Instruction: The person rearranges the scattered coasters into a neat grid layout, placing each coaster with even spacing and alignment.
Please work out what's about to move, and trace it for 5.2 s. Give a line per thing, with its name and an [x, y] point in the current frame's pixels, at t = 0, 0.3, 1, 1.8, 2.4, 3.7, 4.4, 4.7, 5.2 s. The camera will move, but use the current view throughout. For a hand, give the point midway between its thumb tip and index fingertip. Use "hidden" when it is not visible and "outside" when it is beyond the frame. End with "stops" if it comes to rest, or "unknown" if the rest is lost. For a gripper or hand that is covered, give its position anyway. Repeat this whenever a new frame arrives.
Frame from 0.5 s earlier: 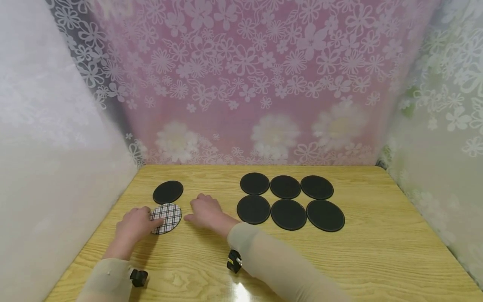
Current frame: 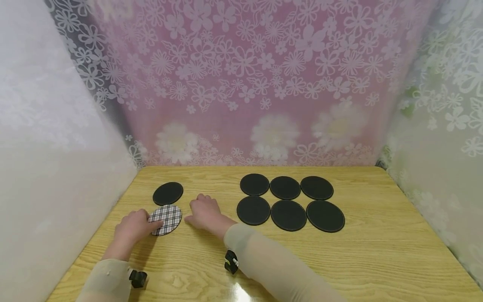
white plaid round coaster: [165, 221] [165, 221] [171, 219] [173, 216] [175, 214] [211, 197] [218, 203] [219, 204] [220, 207]
left hand: [161, 222] [161, 222] [168, 223] [169, 217] [170, 214] [206, 199] [213, 203] [214, 205] [215, 209]
right hand: [194, 215] [194, 217] [192, 220] [196, 217] [196, 212] [230, 191] [236, 197] [237, 200] [240, 204]

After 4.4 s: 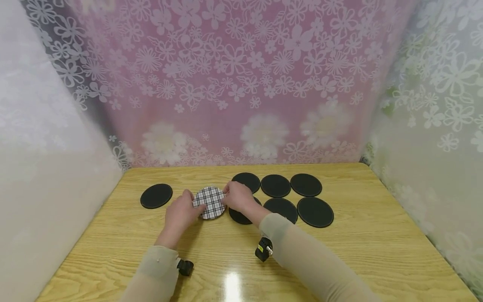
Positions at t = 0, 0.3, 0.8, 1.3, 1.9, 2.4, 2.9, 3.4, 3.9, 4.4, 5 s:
left hand: [205, 204] [205, 206] [206, 210] [207, 211] [207, 210] [207, 210] [207, 210] [207, 210] [206, 210] [200, 197] [183, 186]
right hand: [228, 196] [229, 200] [232, 203] [231, 204] [230, 203] [231, 203] [230, 202] [231, 202] [230, 201] [229, 195] [216, 184]

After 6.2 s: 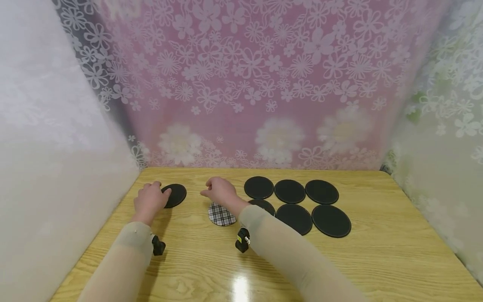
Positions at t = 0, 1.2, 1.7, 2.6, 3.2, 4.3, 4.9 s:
black round coaster: [172, 195] [171, 196] [176, 198] [179, 199] [179, 199] [187, 192] [199, 188]
left hand: [170, 187] [167, 196] [174, 201] [176, 201] [175, 201] [181, 194] [193, 191]
right hand: [209, 189] [200, 195] [202, 195] [199, 200] [197, 200] [205, 187] [217, 183]

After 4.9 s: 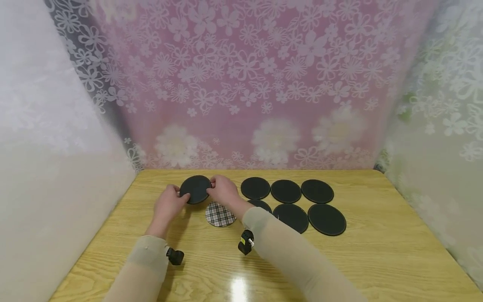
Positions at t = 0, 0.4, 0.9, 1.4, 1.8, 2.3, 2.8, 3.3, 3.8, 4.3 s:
black round coaster: [195, 190] [206, 186] [216, 184] [223, 181] [226, 182] [226, 184] stops
left hand: [190, 192] [200, 190] [210, 188] [217, 186] [221, 186] stops
right hand: [214, 184] [224, 182] [233, 180] [240, 178] [243, 179] [243, 182] stops

